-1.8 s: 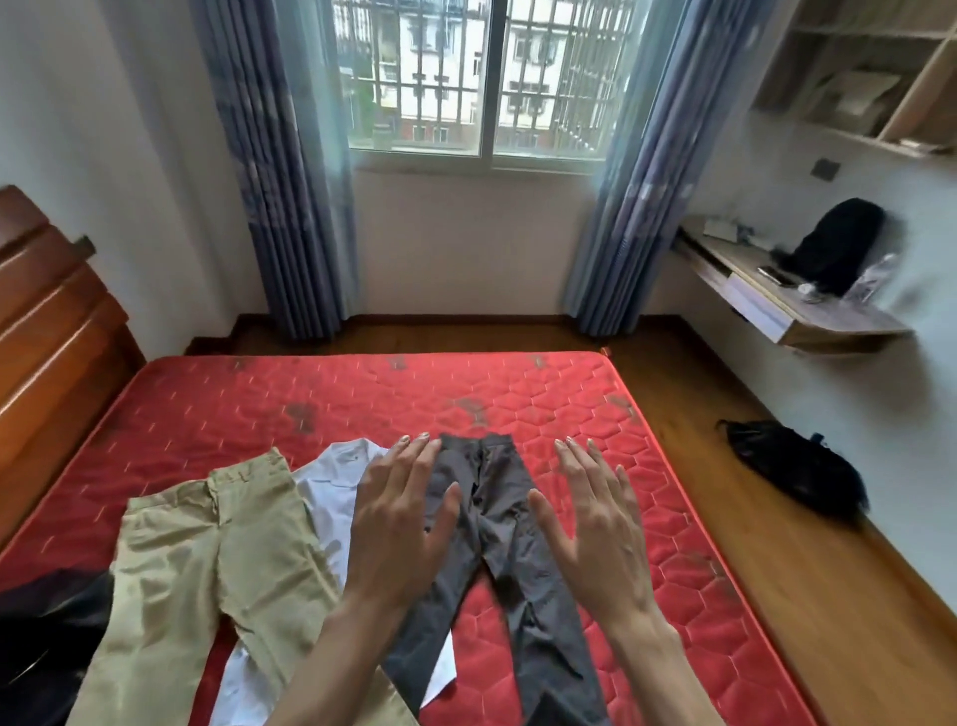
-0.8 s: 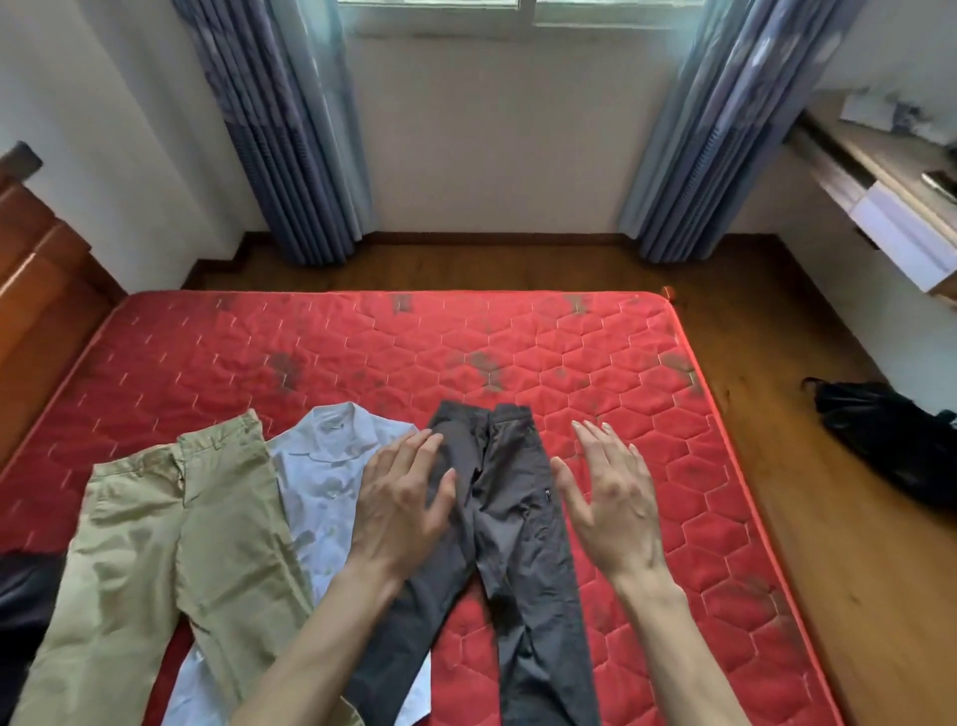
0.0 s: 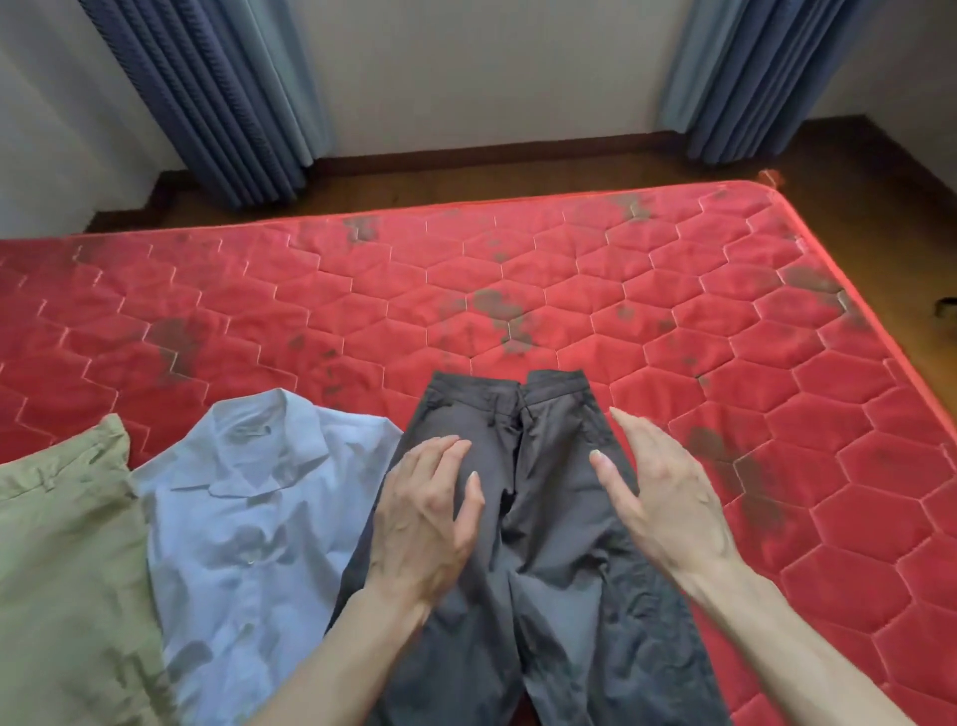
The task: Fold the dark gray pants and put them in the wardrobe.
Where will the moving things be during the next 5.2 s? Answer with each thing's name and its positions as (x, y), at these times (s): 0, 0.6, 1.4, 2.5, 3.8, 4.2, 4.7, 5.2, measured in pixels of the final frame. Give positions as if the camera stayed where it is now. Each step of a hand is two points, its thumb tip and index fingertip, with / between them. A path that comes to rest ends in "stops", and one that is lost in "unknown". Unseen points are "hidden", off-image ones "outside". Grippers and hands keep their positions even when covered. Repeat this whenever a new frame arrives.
left hand: (471, 478)/(465, 447) (448, 437)/(432, 416) (438, 435)/(439, 444) unknown
right hand: (596, 456)/(612, 417) (558, 420)/(600, 394) (655, 443)/(644, 452) unknown

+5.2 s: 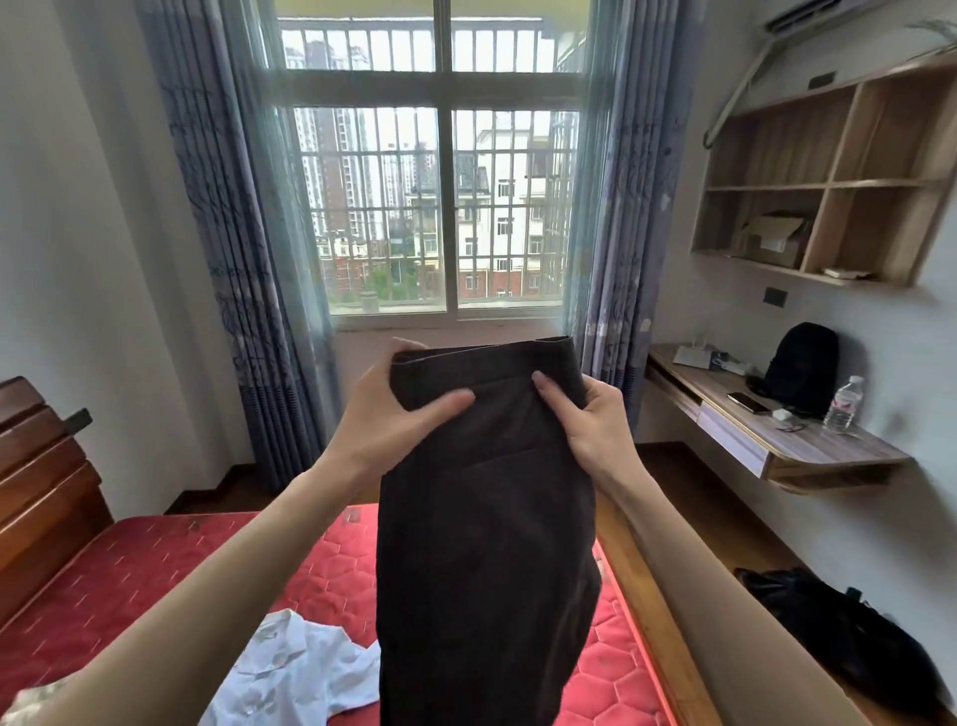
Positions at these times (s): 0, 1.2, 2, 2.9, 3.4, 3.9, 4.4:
dark gray pants: (486, 539) (512, 369) (548, 640) outside outside outside outside
left hand: (464, 390)/(443, 369) (475, 275)/(473, 275) (495, 707)/(503, 714) outside outside outside outside
right hand: (538, 379)/(534, 394) (549, 265)/(552, 267) outside outside outside outside outside

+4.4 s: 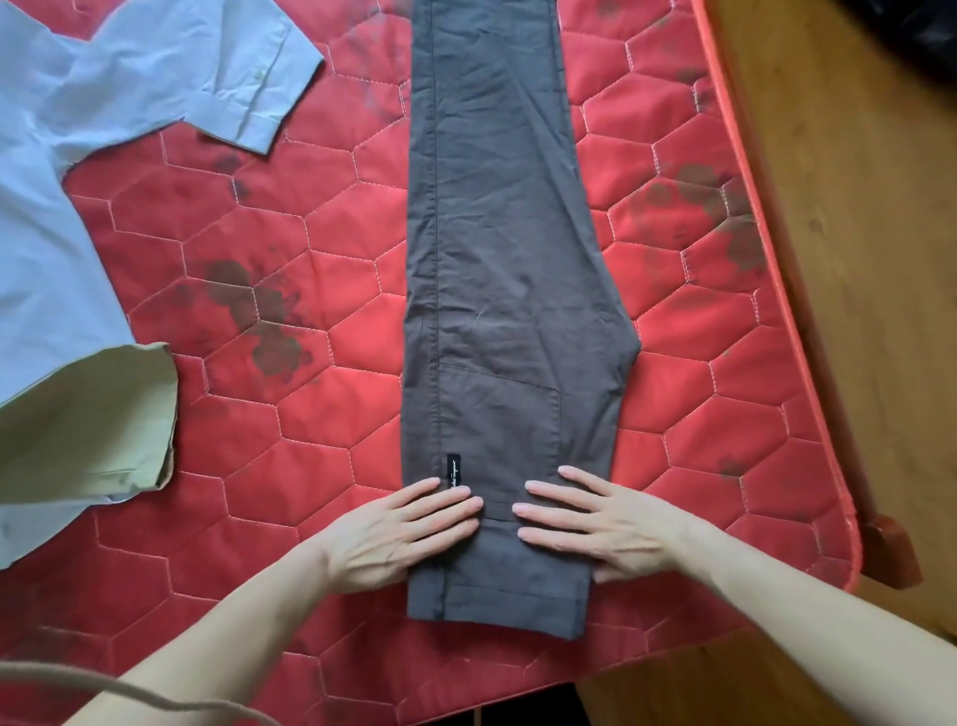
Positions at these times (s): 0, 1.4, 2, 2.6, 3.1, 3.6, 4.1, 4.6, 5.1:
dark gray pants: (505, 322) (513, 311) (515, 312) (514, 301) (509, 316) (508, 320) (503, 294) stops
left hand: (410, 549)/(470, 509) (447, 424)/(448, 429) (481, 452)/(491, 405) (467, 469)/(483, 424) (457, 507)/(498, 449) (445, 434)/(438, 411) (435, 370)/(431, 350) (431, 374)/(400, 343) (491, 402)/(465, 322)
right hand: (585, 556)/(525, 518) (579, 411)/(598, 414) (554, 431)/(559, 380) (619, 494)/(573, 408) (614, 463)/(567, 435) (595, 427)/(602, 412) (622, 322)/(620, 344) (602, 315)/(633, 299) (543, 399)/(578, 315)

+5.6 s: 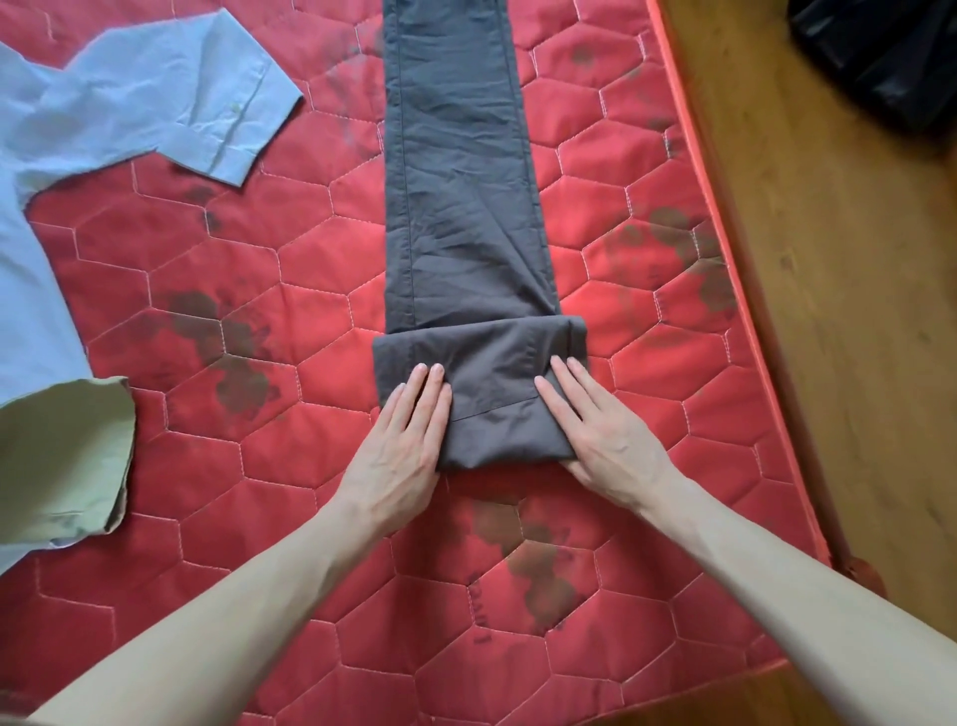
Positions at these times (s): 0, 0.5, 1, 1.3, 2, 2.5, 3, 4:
dark gray pants: (476, 326) (485, 375) (490, 355) (488, 342) (488, 335) (486, 335) (490, 363) (468, 326)
left hand: (415, 459)/(436, 389) (415, 512)/(452, 474) (391, 360)/(400, 358) (395, 343)/(406, 324) (464, 392)/(470, 330) (371, 379)/(426, 347) (398, 435)/(435, 371) (414, 365)/(400, 366)
right hand: (563, 453)/(549, 378) (616, 492)/(603, 466) (621, 340)/(623, 337) (601, 322)/(597, 321) (515, 386)/(525, 329) (604, 388)/(541, 357) (592, 430)/(545, 375) (550, 311)/(571, 319)

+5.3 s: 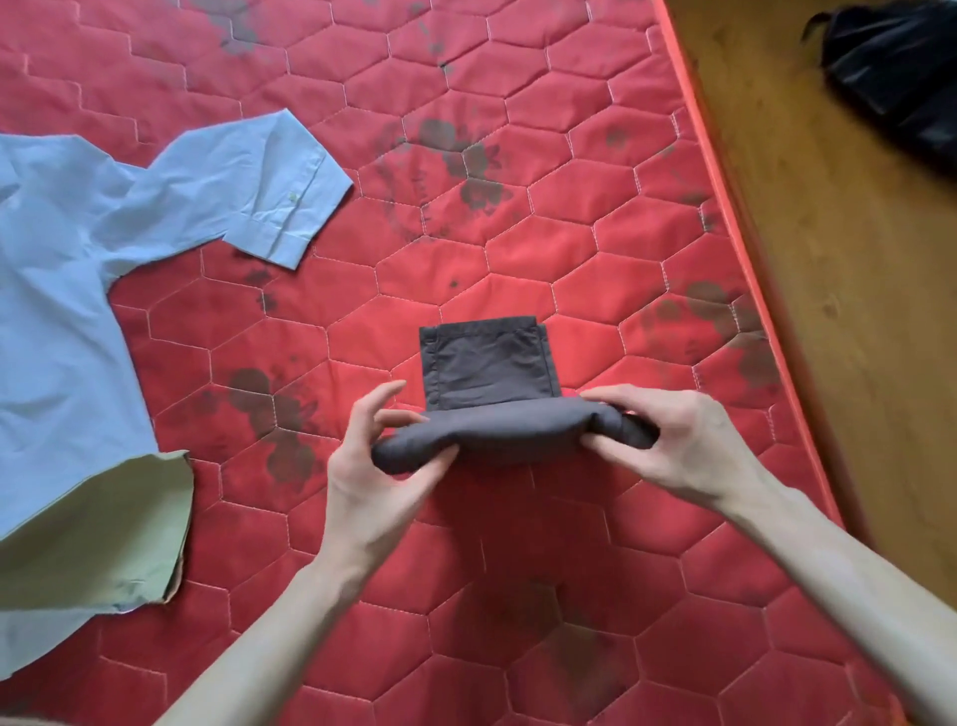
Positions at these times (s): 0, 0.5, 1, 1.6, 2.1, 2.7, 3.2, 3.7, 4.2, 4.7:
dark gray pants: (505, 422) (493, 369) (487, 368) (479, 383) (451, 394) hidden hidden hidden hidden hidden
left hand: (450, 449)/(406, 387) (443, 374)/(409, 380) (445, 370)/(413, 377) (447, 398)/(430, 385) (384, 413)/(386, 390) unknown
right hand: (590, 437)/(584, 392) (567, 340)/(593, 311) (549, 325)/(578, 289) (536, 327)/(556, 322) (541, 245)/(543, 319) unknown

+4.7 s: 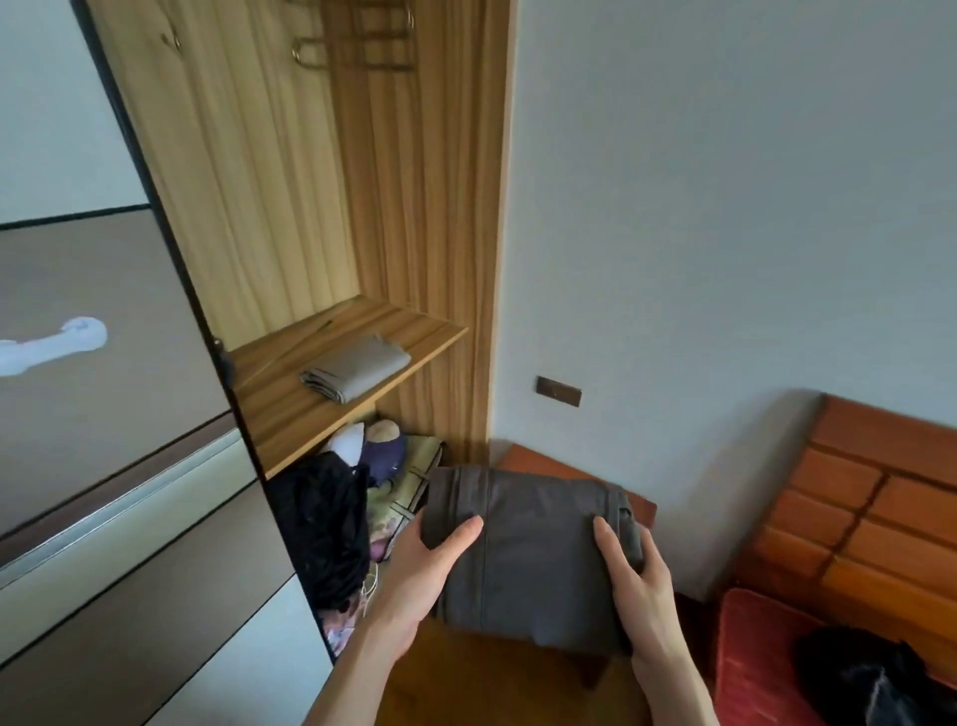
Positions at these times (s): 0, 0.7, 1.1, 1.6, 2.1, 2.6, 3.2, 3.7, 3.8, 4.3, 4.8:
dark gray pants: (529, 557) (476, 427) (424, 374) (383, 338) (374, 335) (362, 344) stops
left hand: (482, 514)/(467, 500) (438, 414)/(419, 413) (391, 363)/(378, 364) (352, 339)/(337, 336) (348, 336)/(333, 338) (340, 342)/(320, 350) (337, 357)/(310, 356) (350, 354)/(331, 352) (348, 350)/(329, 349) (350, 328)/(333, 322) (409, 342)/(402, 325)
right hand: (595, 524)/(594, 517) (517, 391)/(517, 396) (462, 344)/(462, 349) (413, 312)/(415, 318) (396, 313)/(397, 317) (379, 320)/(381, 323) (380, 334)/(388, 336) (379, 333)/(376, 331) (379, 334)/(377, 326) (389, 326)/(391, 315) (455, 342)/(470, 325)

